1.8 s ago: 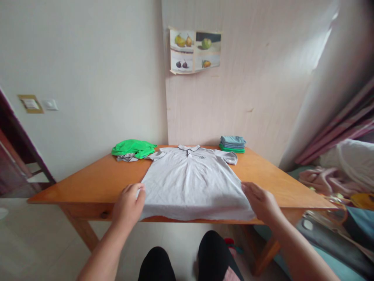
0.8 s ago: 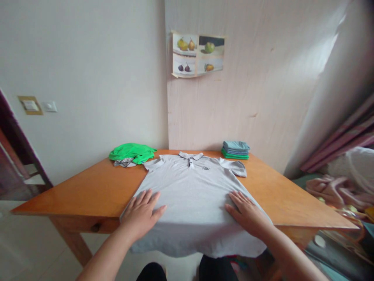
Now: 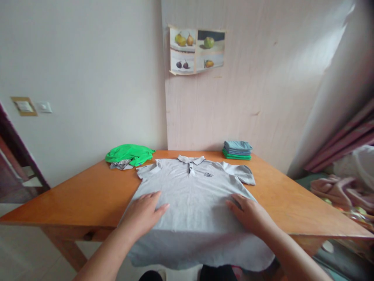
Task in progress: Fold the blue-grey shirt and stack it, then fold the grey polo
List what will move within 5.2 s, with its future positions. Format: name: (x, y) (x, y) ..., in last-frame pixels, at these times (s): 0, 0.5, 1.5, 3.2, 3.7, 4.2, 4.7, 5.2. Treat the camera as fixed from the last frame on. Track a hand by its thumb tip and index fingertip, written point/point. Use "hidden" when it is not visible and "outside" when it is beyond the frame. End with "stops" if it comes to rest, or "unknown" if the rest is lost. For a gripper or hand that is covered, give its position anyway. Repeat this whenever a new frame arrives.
right hand: (227, 204)/(227, 196) (239, 181)/(236, 183) (251, 162)/(252, 165) unknown

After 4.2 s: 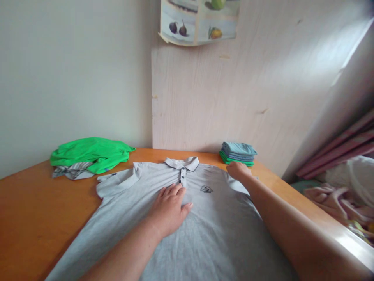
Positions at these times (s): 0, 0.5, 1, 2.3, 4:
grey polo shirt: (182, 228) (183, 228) (184, 227) (171, 225) (172, 213)
left hand: (191, 204)/(187, 191) (191, 204)/(187, 191) (191, 205)/(187, 190) (161, 170)/(161, 168) (171, 160)/(168, 161)

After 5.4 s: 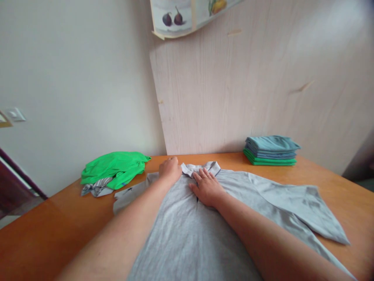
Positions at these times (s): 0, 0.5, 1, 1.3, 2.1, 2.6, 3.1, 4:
left hand: (176, 166)/(176, 166) (194, 173)/(188, 172) (196, 172)/(195, 170) (201, 176)/(199, 175) (201, 178)/(205, 176) (194, 170)/(198, 169) (185, 178)/(186, 179) (177, 169)/(178, 170)
right hand: (190, 185)/(193, 174) (218, 170)/(216, 172) (216, 170)/(214, 170) (217, 173)/(214, 172) (204, 198)/(203, 200) (206, 196)/(205, 198) (209, 185)/(209, 187) (208, 185)/(208, 187)

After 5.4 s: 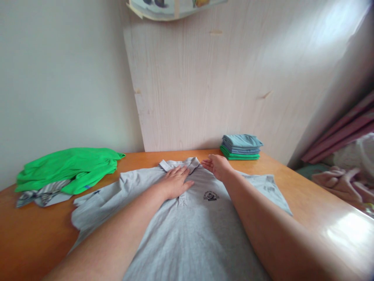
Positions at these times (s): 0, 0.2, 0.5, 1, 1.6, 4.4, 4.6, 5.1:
grey polo shirt: (186, 231) (186, 231) (186, 231) (185, 232) (176, 238) (170, 265) (151, 275) outside
left hand: (194, 183)/(192, 171) (194, 183)/(192, 171) (194, 183)/(191, 171) (195, 184)/(191, 170) (126, 174)/(129, 174) (75, 192)/(75, 187) (68, 189)/(72, 183) (80, 199)/(89, 188)

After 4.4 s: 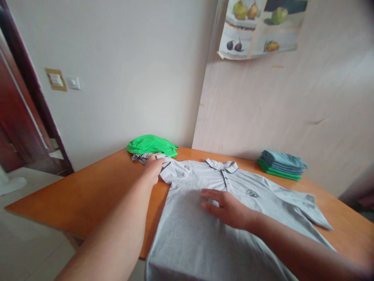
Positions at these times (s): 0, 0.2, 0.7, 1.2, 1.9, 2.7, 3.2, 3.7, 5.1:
grey polo shirt: (219, 222) (213, 219) (210, 220) (212, 218) (215, 218) (213, 217) (214, 218) (214, 220) (226, 221)
left hand: (167, 159)/(164, 156) (171, 155)/(169, 153) (183, 162)/(180, 158) (183, 178)/(181, 177) (183, 191)/(186, 190) (181, 195)/(184, 195) (181, 194)/(184, 194) (182, 196)/(183, 194) (190, 183)/(186, 183)
right hand: (203, 206)/(198, 198) (194, 173)/(192, 174) (183, 155)/(182, 154) (204, 156)/(203, 154) (216, 176)/(214, 176) (188, 160)/(190, 157) (192, 160)/(190, 160) (187, 168)/(187, 165) (231, 204)/(226, 190)

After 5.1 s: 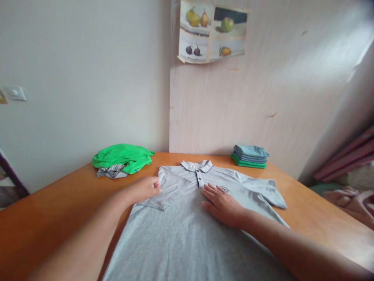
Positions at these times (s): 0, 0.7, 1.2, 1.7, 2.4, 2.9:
grey polo shirt: (199, 223) (206, 215) (203, 216) stops
right hand: (202, 205)/(200, 191) (200, 213)/(197, 194) (200, 212)/(197, 193) (200, 213)/(197, 193) (214, 194)/(210, 194) (221, 171)/(220, 173)

